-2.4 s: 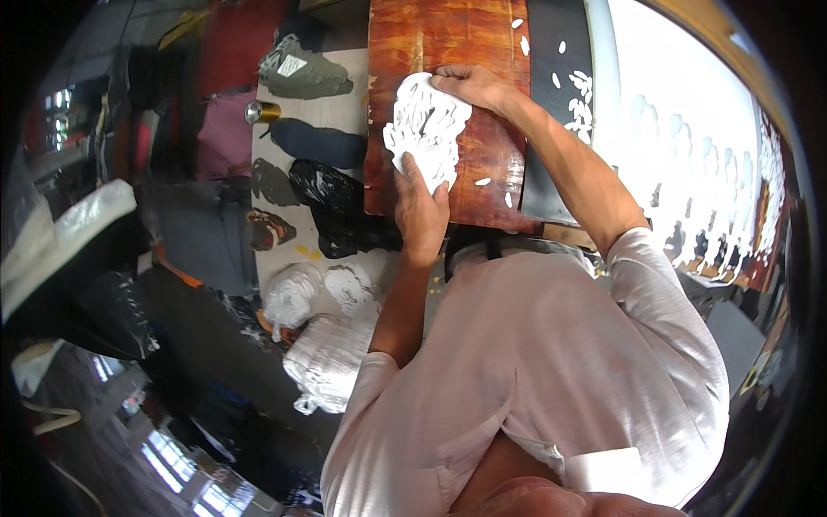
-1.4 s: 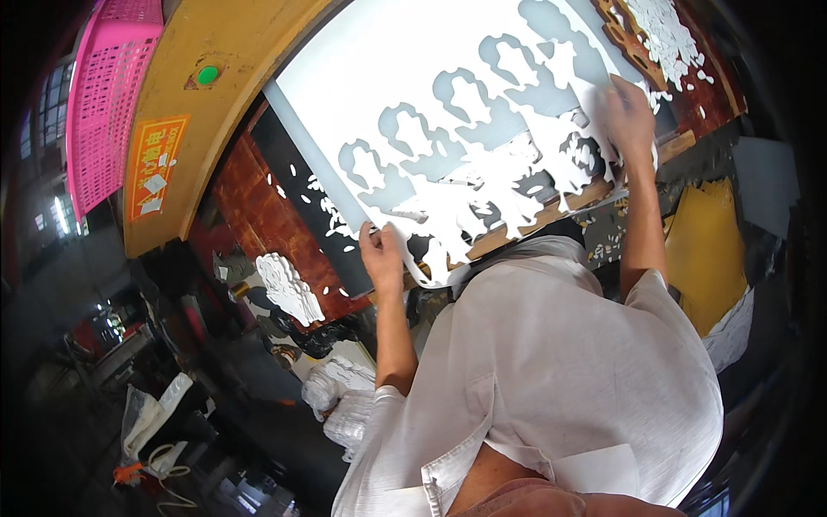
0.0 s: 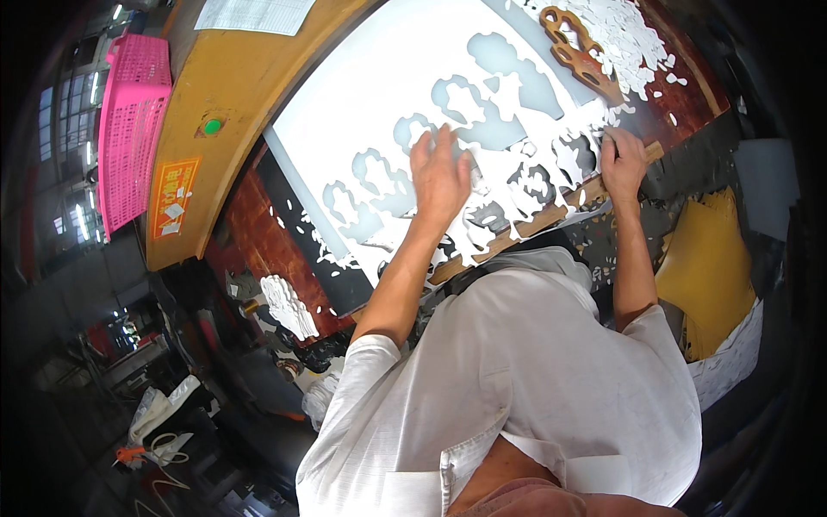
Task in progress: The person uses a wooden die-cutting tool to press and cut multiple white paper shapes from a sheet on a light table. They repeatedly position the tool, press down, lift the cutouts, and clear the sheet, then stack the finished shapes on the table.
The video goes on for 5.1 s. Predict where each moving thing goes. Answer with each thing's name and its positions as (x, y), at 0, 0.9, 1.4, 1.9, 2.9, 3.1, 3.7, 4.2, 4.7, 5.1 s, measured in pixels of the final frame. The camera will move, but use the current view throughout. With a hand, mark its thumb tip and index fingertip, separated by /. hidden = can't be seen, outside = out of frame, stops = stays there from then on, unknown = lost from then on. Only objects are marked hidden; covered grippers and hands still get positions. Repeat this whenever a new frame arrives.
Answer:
large white sheet: (433, 110) (405, 153) (434, 154) (420, 183) (422, 185) (424, 185) (425, 194) (435, 189) (420, 191) (428, 171)
left hand: (465, 156)/(445, 127) (453, 123)/(435, 87) (387, 282)/(370, 266) (405, 287)/(403, 277) (404, 281)/(402, 270) (404, 280)/(402, 270) (428, 286)/(425, 272) (491, 266)/(487, 238) (541, 254)/(551, 224) (567, 247)/(580, 218)
right hand: (610, 137)/(608, 128) (603, 131)/(601, 122) (612, 126)/(612, 116) (608, 122)/(607, 110) (607, 120)/(607, 108) (607, 121)/(607, 109) (607, 122)/(607, 112) (606, 125)/(605, 116) (593, 120)/(591, 110) (603, 128)/(602, 121)

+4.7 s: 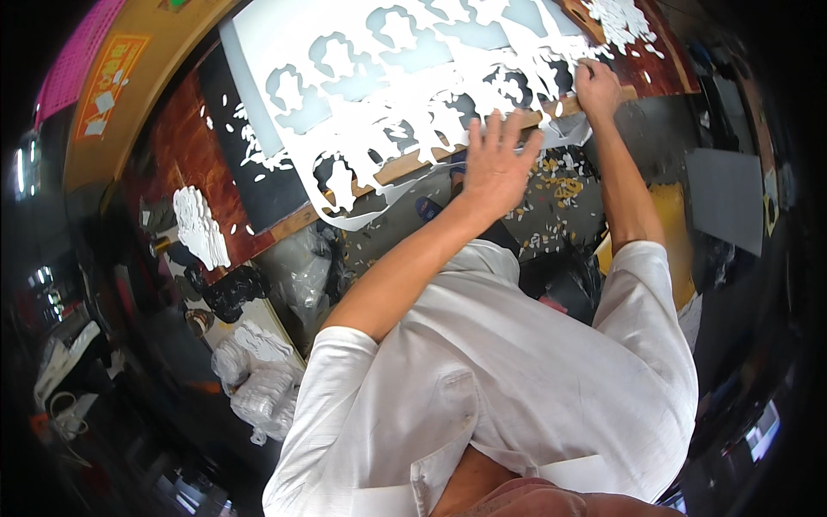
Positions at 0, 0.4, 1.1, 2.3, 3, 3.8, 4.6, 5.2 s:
large white sheet: (394, 78) (405, 67) (402, 52) (400, 52) (414, 49) (415, 52) (398, 33) (380, 35)
wooden cutting die: (581, 18) (581, 18) (581, 18) (581, 18) (581, 18) (581, 18) (579, 21) outside
left hand: (520, 169)/(537, 136) (544, 174)/(561, 147) (553, 153)/(559, 141) (542, 69)/(532, 44) (348, 110)/(328, 94) (335, 173)/(335, 174) (297, 179)/(304, 182) (291, 166)/(287, 163)
right hand: (584, 68)/(582, 62) (592, 78)/(590, 73) (588, 84)/(587, 79) (588, 85)/(586, 80) (599, 84)/(600, 77) (600, 93)/(601, 97) (608, 51)/(620, 54) (587, 7)/(591, 6)

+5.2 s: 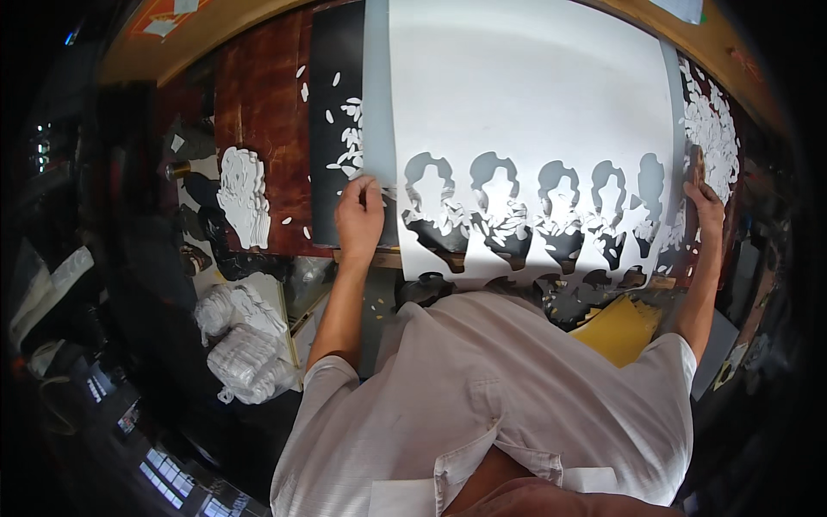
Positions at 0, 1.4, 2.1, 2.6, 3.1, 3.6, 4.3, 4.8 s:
wooden cutting die: (699, 172) (439, 89) (439, 89) (439, 89) (439, 89) (446, 79) (492, 68) (511, 68)
red wooden sliding table: (261, 110) (264, 137) (274, 146) (279, 159) (270, 157) (262, 105) stops
single white cutout: hidden hidden hidden hidden hidden hidden (447, 48) (442, 70)
left hand: (376, 188)/(370, 180) (378, 234)/(377, 224) (410, 160)/(405, 160) (409, 162)/(404, 162) (397, 202)/(395, 203) (459, 161)/(450, 168) (446, 51)/(444, 44) (427, 86)/(442, 78)
right hand: (689, 186)/(691, 179) (501, 124)/(514, 115) (479, 111)/(475, 115) (514, 160)/(516, 159) (497, 197)/(506, 175) (437, 108)/(438, 68) (501, 77)/(492, 46) (506, 107)/(506, 78)

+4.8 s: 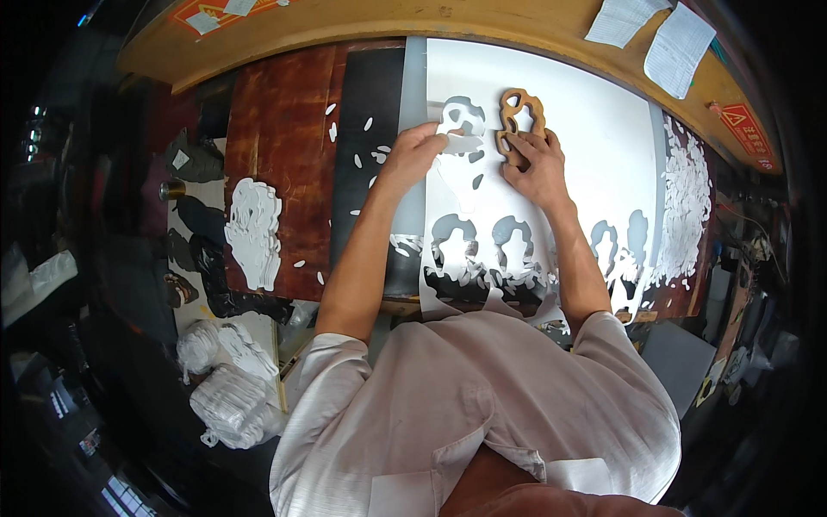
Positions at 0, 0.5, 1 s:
right hand: (514, 164)/(515, 136) (462, 128)/(462, 127) (465, 122)/(463, 125)

